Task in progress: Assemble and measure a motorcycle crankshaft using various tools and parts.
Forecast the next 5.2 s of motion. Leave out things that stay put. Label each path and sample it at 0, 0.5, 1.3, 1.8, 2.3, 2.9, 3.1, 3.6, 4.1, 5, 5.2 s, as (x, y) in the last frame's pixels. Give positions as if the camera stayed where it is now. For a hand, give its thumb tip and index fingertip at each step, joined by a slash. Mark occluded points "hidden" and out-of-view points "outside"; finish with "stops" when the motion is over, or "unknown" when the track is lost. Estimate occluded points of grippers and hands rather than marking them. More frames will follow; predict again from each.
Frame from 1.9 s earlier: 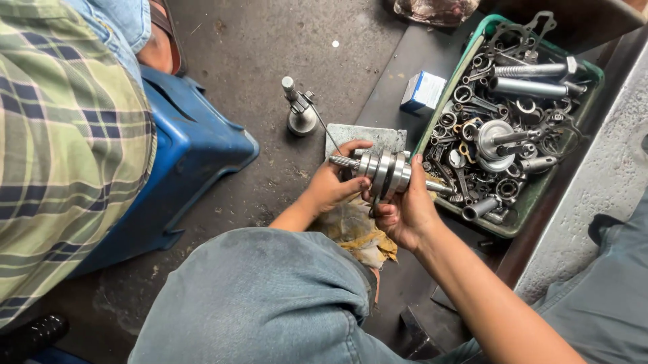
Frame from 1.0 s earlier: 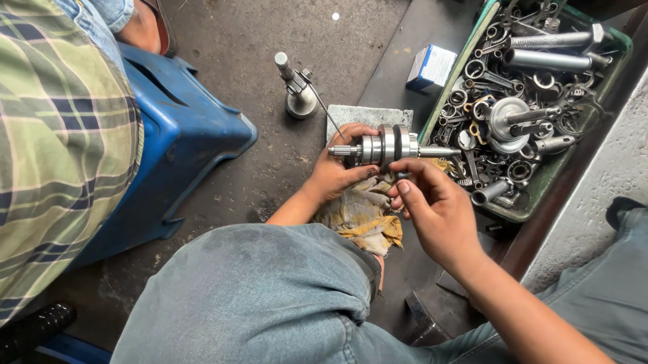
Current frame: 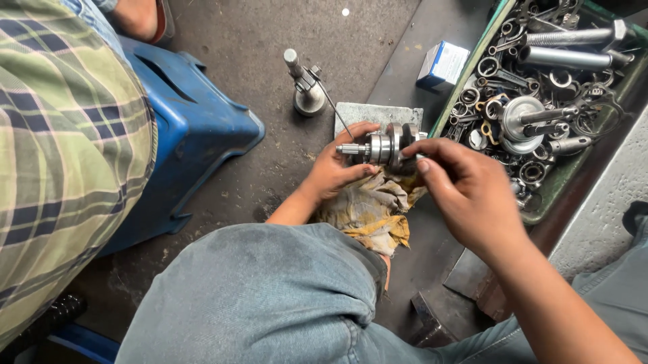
steel motorcycle crankshaft with connecting rod: (393, 149) (398, 145) (397, 146) (391, 146) (391, 142) (398, 132) (398, 132) (397, 133) (408, 144) (416, 151) (416, 147)
metal gauge stand with pointer: (307, 93) (307, 93) (307, 93) (307, 93) (307, 93) (307, 93) (307, 93) (307, 93) (307, 93) (339, 128) (333, 94)
left hand: (376, 173)/(376, 129) (348, 135)/(355, 130) (346, 136)/(352, 138) (341, 136)/(349, 138) (328, 126)/(348, 135) (317, 135)/(335, 134) (319, 137)/(335, 132) (321, 139)/(335, 130) (315, 131)/(339, 124) (354, 140)/(357, 100) (348, 141)/(346, 113)
right hand: (417, 161)/(406, 151) (421, 161)/(411, 148) (421, 160)/(413, 148) (416, 162)/(405, 149) (417, 150)/(406, 142) (427, 146)/(417, 133) (420, 154)/(412, 143) (420, 152)/(412, 139) (433, 144)/(428, 131) (439, 143)/(434, 132) (441, 145)/(439, 132)

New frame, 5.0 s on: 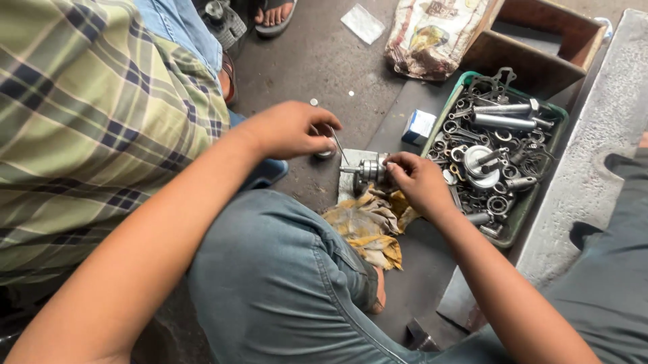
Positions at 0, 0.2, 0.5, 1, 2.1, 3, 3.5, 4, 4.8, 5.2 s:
metal gauge stand with pointer: (324, 144) (322, 128) (328, 132) (324, 123) (314, 119) stops
left hand: (332, 148)/(335, 130) (330, 154)/(331, 142) (330, 157)/(329, 147) (338, 154)/(339, 154) (364, 185)/(365, 158) (363, 185)/(364, 159) stops
right hand: (391, 163)/(389, 159) (391, 163)/(391, 157) (395, 171)/(393, 164) (392, 170)/(390, 165) (381, 179)/(379, 171) (380, 167)/(379, 163) (378, 172)/(378, 167) (384, 168)/(382, 163) (426, 180)/(422, 190) (430, 176)/(430, 200)

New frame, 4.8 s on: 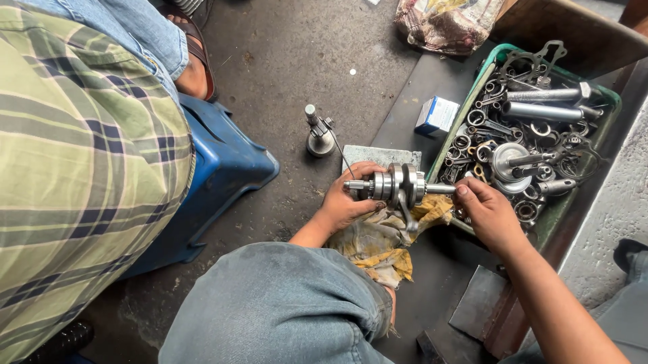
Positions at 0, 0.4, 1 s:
right hand: (459, 188)/(453, 198) (462, 180)/(462, 209) (457, 181)/(455, 206)

